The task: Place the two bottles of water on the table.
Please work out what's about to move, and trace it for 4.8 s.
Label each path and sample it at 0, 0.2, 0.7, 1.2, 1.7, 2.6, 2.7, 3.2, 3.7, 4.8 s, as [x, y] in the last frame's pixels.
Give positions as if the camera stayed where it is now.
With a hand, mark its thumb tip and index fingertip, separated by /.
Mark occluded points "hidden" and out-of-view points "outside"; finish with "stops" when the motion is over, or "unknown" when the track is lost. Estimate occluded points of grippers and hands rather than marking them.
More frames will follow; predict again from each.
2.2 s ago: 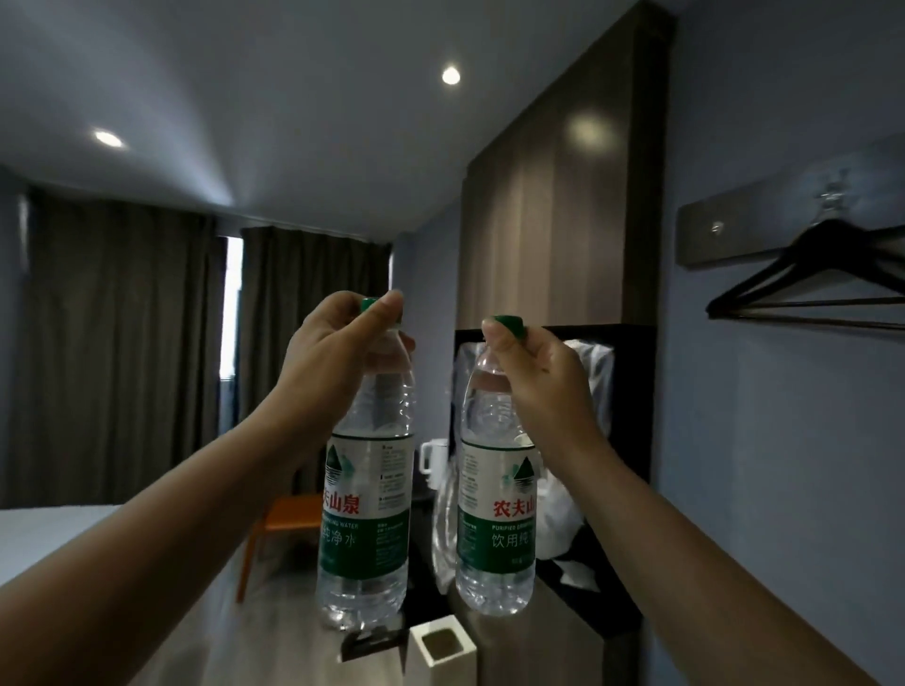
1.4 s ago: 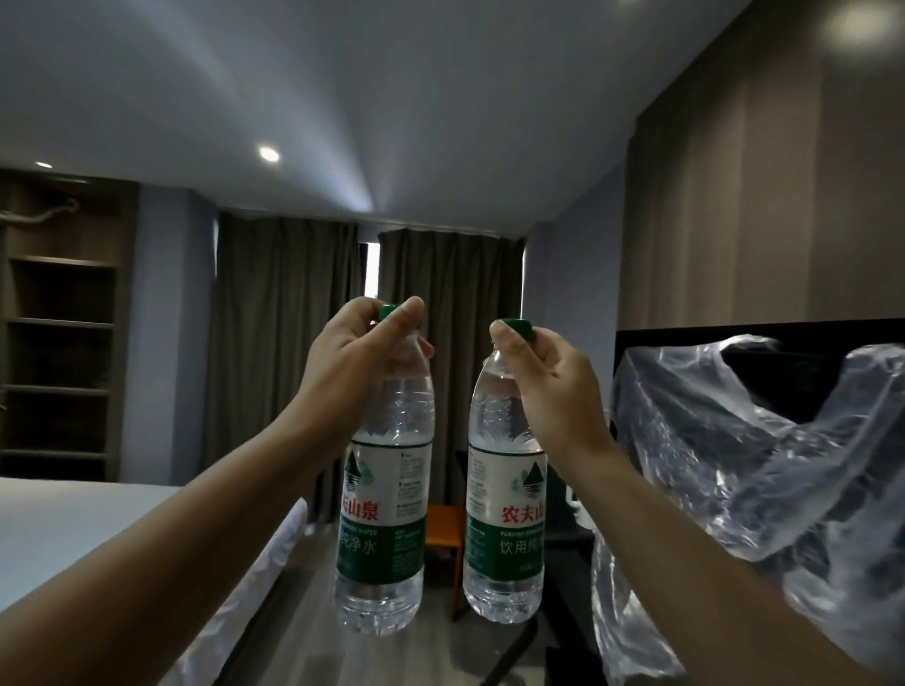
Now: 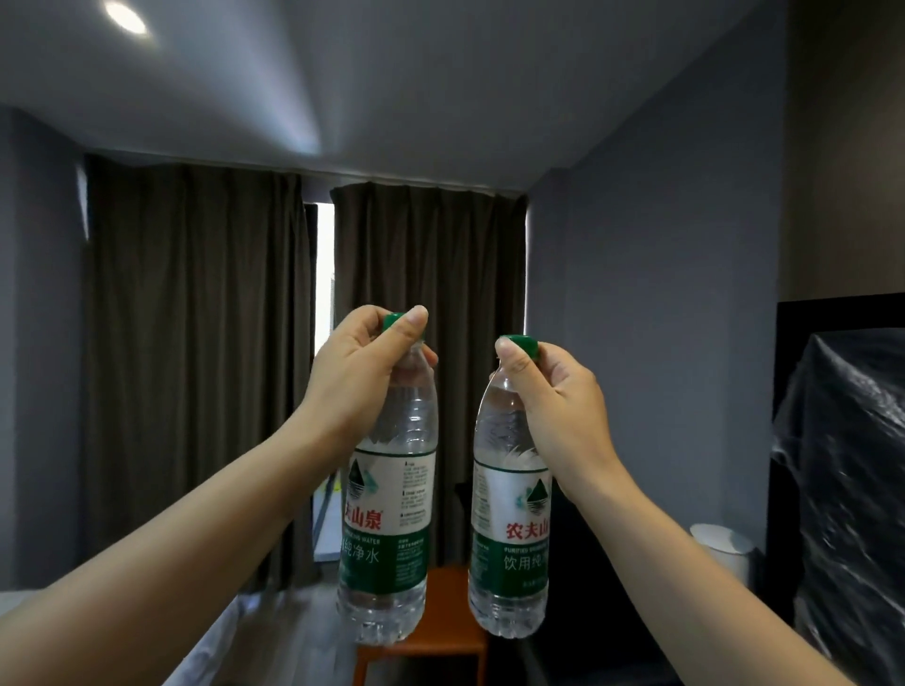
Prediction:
green-capped water bottle: [389, 484] [402, 449] [449, 403] [460, 388] [479, 383] [496, 396] [499, 402] [512, 435] [517, 466] [514, 474]
green-capped water bottle: [511, 492] [494, 453] [503, 405] [504, 390] [514, 385] [518, 395] [519, 401] [533, 435] [539, 463] [538, 476]
left hand: [420, 306]/[420, 333] [424, 321]/[427, 340] [460, 331]/[459, 343] [470, 335]/[471, 345] [487, 344]/[489, 350] [505, 368]/[505, 372] [507, 375]/[506, 378] [520, 416]/[516, 415] [523, 451]/[518, 448] [519, 460]/[514, 457]
right hand: [503, 343]/[496, 364] [487, 341]/[483, 360] [497, 339]/[496, 352] [500, 341]/[499, 349] [512, 347]/[512, 349] [520, 369]/[520, 370] [521, 376]/[521, 376] [533, 415]/[535, 416] [538, 449]/[541, 448] [537, 463]/[540, 460]

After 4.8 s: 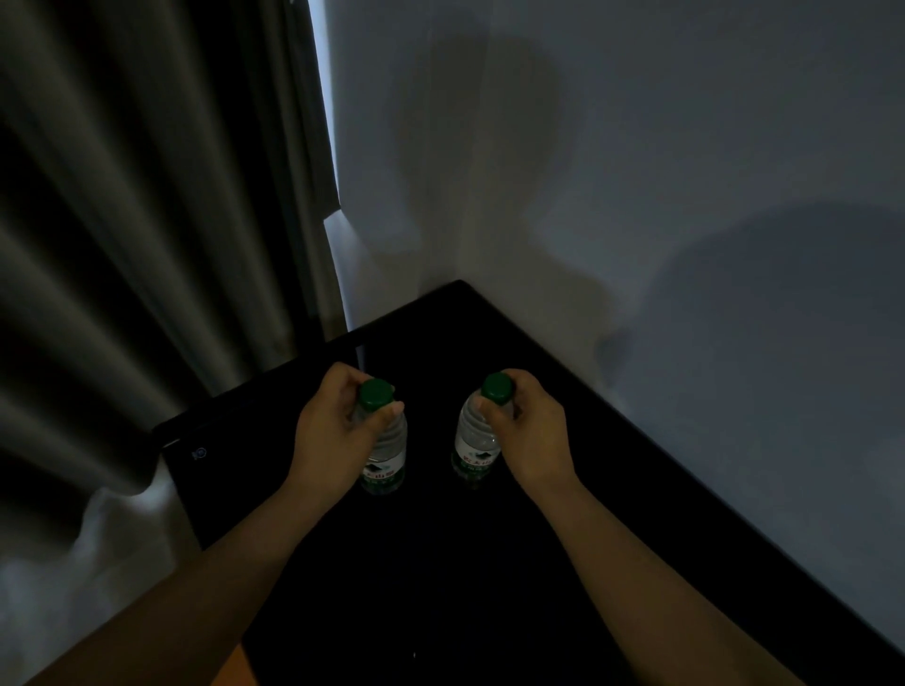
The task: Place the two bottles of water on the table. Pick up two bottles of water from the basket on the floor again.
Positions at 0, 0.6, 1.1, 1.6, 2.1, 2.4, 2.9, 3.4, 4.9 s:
left hand: [398, 405]/[374, 395] [395, 404]/[387, 379] [437, 620]/[446, 543] outside unknown
right hand: [477, 397]/[490, 384] [519, 493]/[527, 465] [579, 653]/[585, 595] unknown

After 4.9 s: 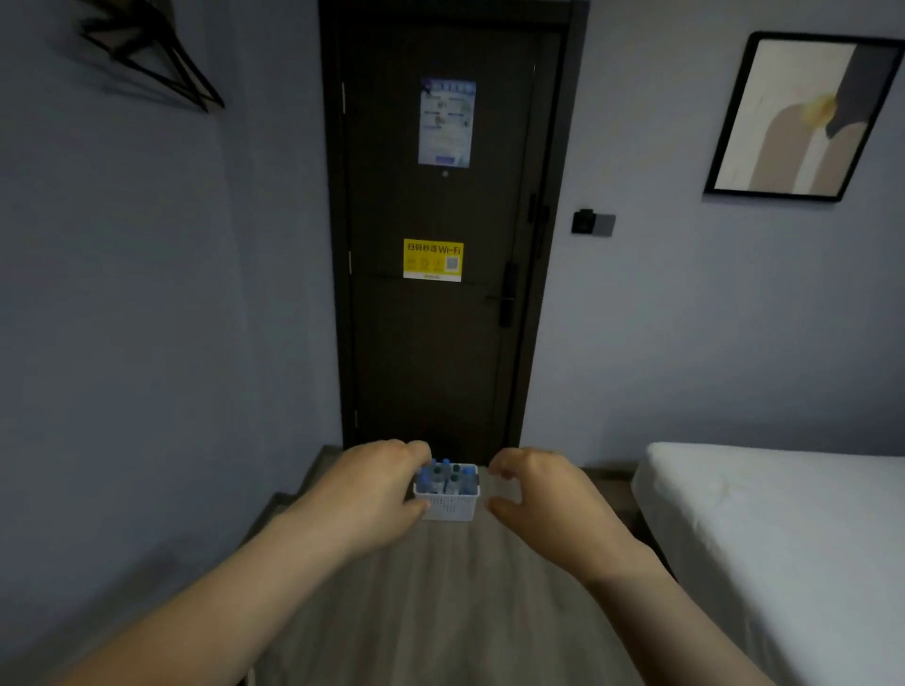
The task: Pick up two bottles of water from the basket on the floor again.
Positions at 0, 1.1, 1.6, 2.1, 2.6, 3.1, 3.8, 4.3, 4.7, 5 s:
left hand: [439, 495]/[440, 467] [462, 352]/[462, 347] [466, 351]/[462, 346] [449, 361]/[447, 358] [449, 387]/[445, 392] [444, 441]/[441, 439] [442, 469]/[438, 466] [441, 472]/[438, 470] [442, 469]/[441, 468] [443, 456]/[440, 453]
right hand: [483, 495]/[479, 465] [488, 365]/[489, 361] [494, 352]/[493, 351] [478, 361]/[478, 359] [473, 389]/[472, 388] [465, 435]/[464, 433] [455, 470]/[456, 464] [455, 472]/[455, 467] [455, 469]/[456, 465] [458, 456]/[458, 452]

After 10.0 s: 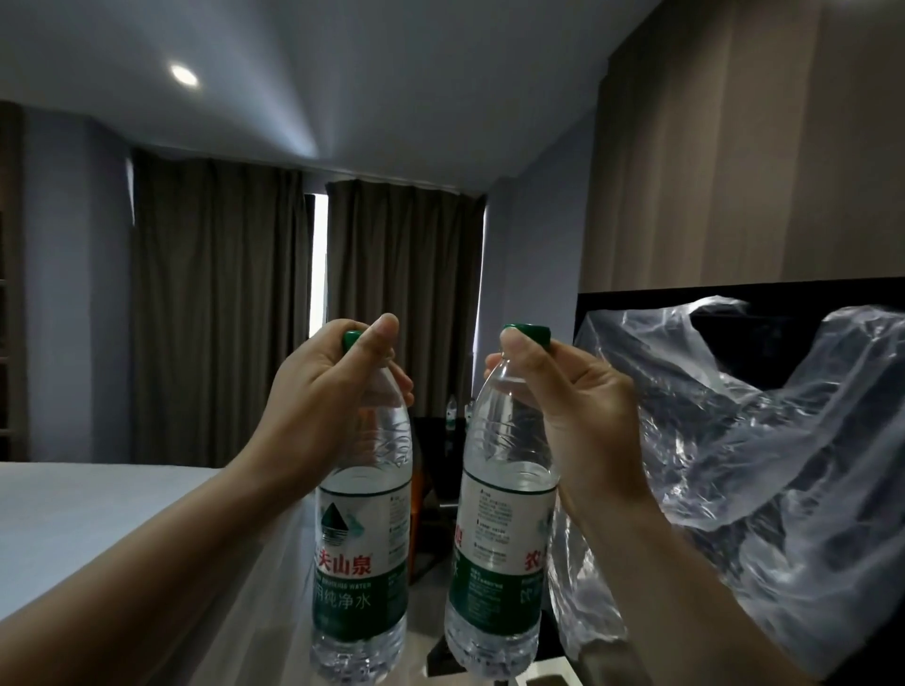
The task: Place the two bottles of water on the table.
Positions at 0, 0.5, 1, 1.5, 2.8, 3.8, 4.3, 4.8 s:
green-capped water bottle: [362, 512] [432, 410] [403, 374] [395, 362] [405, 343] [432, 354] [440, 371] [454, 394]
green-capped water bottle: [503, 506] [499, 401] [449, 372] [427, 358] [423, 342] [444, 353] [448, 368] [463, 392]
left hand: [392, 327]/[401, 353] [445, 318]/[444, 335] [412, 314]/[413, 328] [404, 316]/[406, 328] [412, 316]/[414, 323] [438, 335]/[441, 340] [448, 358]/[450, 363] [460, 389]/[460, 393]
right hand: [513, 340]/[497, 352] [497, 323]/[491, 324] [450, 319]/[447, 322] [429, 320]/[428, 322] [426, 319]/[427, 320] [448, 338]/[450, 338] [454, 360]/[455, 358] [466, 388]/[468, 388]

